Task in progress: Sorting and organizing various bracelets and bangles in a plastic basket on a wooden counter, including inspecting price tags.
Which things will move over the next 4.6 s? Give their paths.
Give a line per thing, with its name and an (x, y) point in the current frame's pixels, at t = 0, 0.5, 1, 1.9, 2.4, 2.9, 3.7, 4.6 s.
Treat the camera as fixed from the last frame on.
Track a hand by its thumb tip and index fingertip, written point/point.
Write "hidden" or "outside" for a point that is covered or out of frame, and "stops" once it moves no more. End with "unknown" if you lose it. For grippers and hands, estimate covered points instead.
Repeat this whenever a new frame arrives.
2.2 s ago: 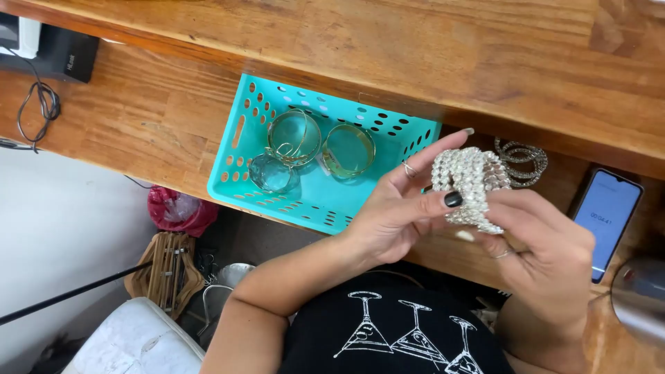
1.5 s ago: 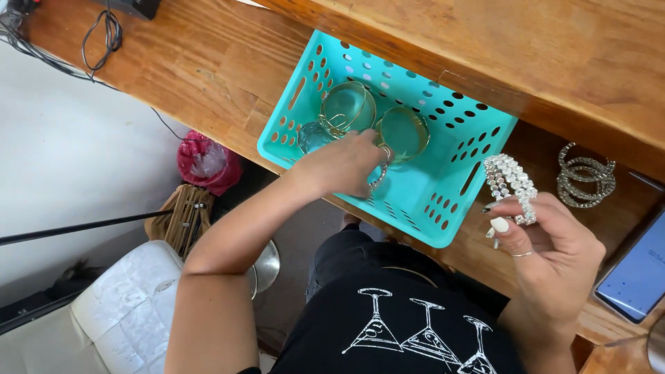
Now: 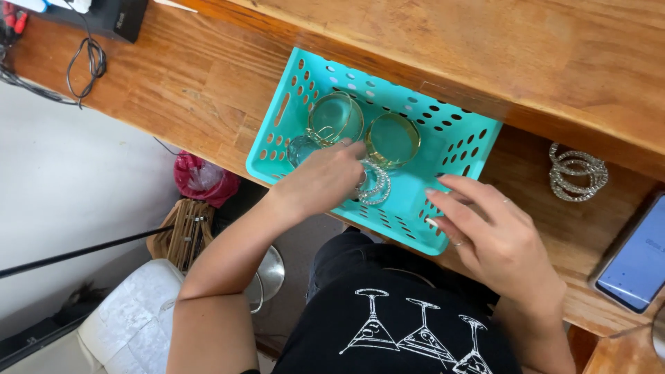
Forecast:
rhinestone coil bracelet: (366, 181) (357, 170) (348, 159) (354, 173) stops
rhinestone bracelet: (575, 162) (575, 162) (575, 162) (575, 162) (575, 162) (575, 162) (575, 162) (581, 196)
rhinestone bracelet: (582, 172) (582, 172) (582, 172) (582, 172) (582, 172) (582, 172) (582, 172) (583, 201)
rhinestone coil bracelet: (572, 182) (572, 182) (572, 182) (572, 182) (572, 182) (572, 182) (572, 182) (568, 203)
thin gold wire bangle: hidden hidden outside (408, 193) stops
wide silver cuff: hidden hidden hidden hidden hidden outside (449, 139) (446, 140)
left hand: (346, 184)/(344, 191) (384, 193)/(387, 194) (383, 181)/(390, 185) (420, 124)/(442, 112) unknown

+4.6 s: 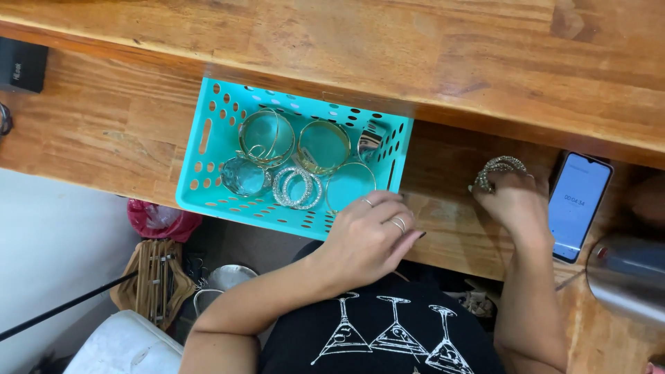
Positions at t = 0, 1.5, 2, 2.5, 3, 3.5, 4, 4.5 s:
rhinestone bracelet: (502, 169) (338, 197) (331, 145) (317, 156) stops
rhinestone bracelet: (506, 173) (406, 190) (423, 204) (420, 194) (353, 192) (338, 199) (345, 201) (345, 201)
rhinestone coil bracelet: (495, 178) (383, 194) (396, 212) (392, 202) (272, 183) (287, 190) (349, 195) (335, 202)
left hand: (420, 232)/(407, 228) (363, 226)/(344, 158) (326, 168)/(319, 129) (383, 255)/(382, 145) (316, 207)/(271, 133) (326, 217)/(302, 153) (369, 225)/(350, 177) (235, 162)/(236, 137)
right hand: (476, 190)/(483, 195) (391, 218)/(395, 200) (405, 237)/(406, 227) (406, 224)/(406, 208) (352, 223)/(359, 222) (354, 197)/(354, 184) (401, 222)/(398, 213) (358, 261)/(355, 249)

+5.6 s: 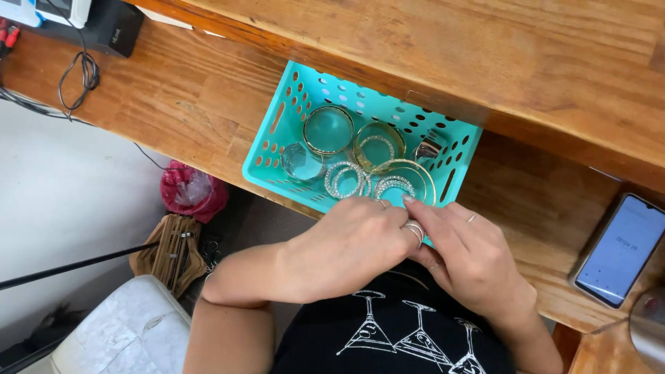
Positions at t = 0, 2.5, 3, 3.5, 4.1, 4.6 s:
gold wire snake armlet: (402, 185) (561, 27) stops
large smooth gold cuff: (328, 130) (337, 128) (336, 123) (379, 136) (466, 165) outside
wavy metallic cuff: (303, 163) hidden hidden (363, 152) (370, 157) (418, 190)
left hand: (404, 239)/(396, 241) (324, 132)/(325, 126) (318, 142)/(320, 145) (353, 158)/(351, 147) (361, 160)/(374, 161) (394, 207)/(404, 208)

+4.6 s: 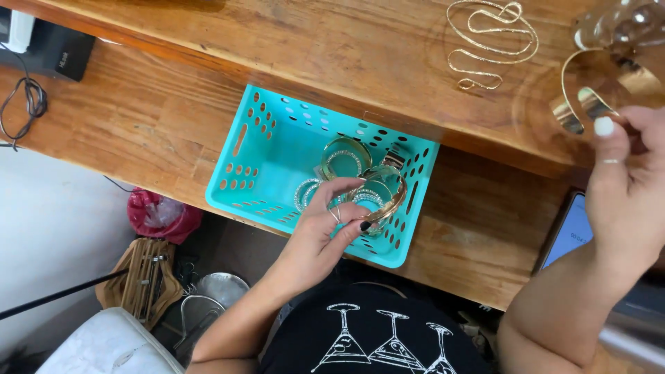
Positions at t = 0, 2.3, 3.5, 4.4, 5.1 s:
wide gold bangle: (346, 158) (357, 155) (484, 201) (459, 168) (459, 168)
left hand: (359, 222)/(370, 221) (335, 163)/(335, 175) (328, 197)/(325, 179) (337, 201)/(333, 201) (334, 208)/(331, 211)
right hand: (613, 123)/(611, 117) (553, 274)/(567, 268) (485, 230)/(485, 230) (457, 204)/(465, 188) (459, 216)/(457, 211)

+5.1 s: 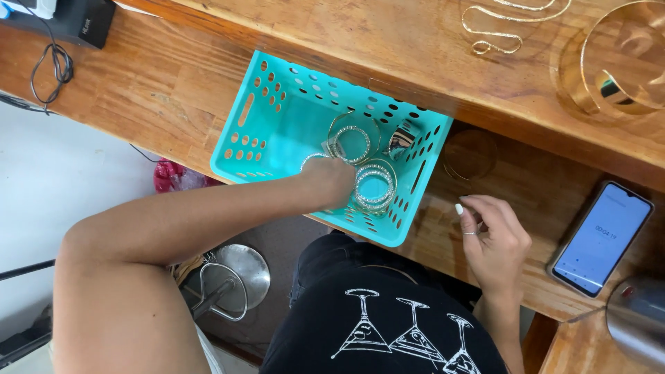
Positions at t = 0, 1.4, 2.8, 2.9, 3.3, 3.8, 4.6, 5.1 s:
angular gold bangle: (354, 137) (354, 137) (456, 230) (507, 224) (540, 188) (535, 184) stops
wide silver cuff: (402, 138) (402, 138) (402, 138) (402, 138) (402, 138) (392, 146) (657, 210) hidden
right hand: (462, 206)/(461, 202) (448, 231)/(449, 221) (470, 263)/(466, 260) (534, 242)/(520, 240) (543, 214)/(541, 206) (496, 209)/(504, 195) (658, 256)/(657, 304) unknown

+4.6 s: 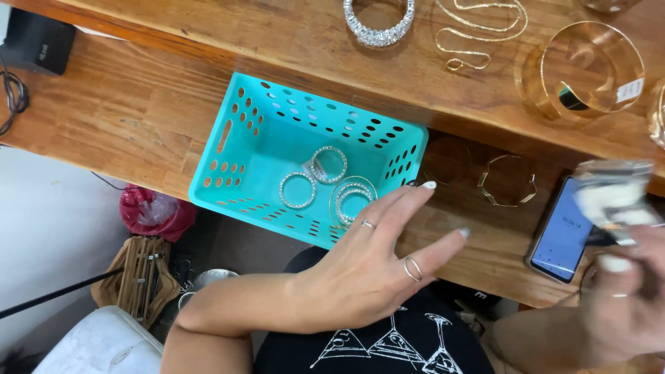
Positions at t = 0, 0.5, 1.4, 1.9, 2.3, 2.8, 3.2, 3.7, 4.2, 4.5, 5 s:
rhinestone coil bracelet: (297, 190) (297, 190) (297, 190) (297, 190) (299, 192) (301, 194) (310, 185) (340, 193) (433, 243) (439, 249) (414, 233)
rhinestone bracelet: (328, 164) (328, 164) (330, 164) (424, 237) (487, 224) (427, 210) (430, 204) stops
thin gold wire bangle: (353, 201) (353, 201) (353, 201) (353, 201) (353, 201) (353, 201) (353, 201) (490, 238) (465, 222) stops
left hand: (431, 262)/(460, 240) (364, 249)/(372, 214) (315, 178)/(321, 181) (400, 257)/(409, 255) (330, 215)/(353, 189) (294, 217)/(299, 214) (296, 197)/(302, 197) (323, 212)/(341, 213) (411, 258)/(419, 267) (361, 219)/(376, 198) (334, 209)/(341, 218)

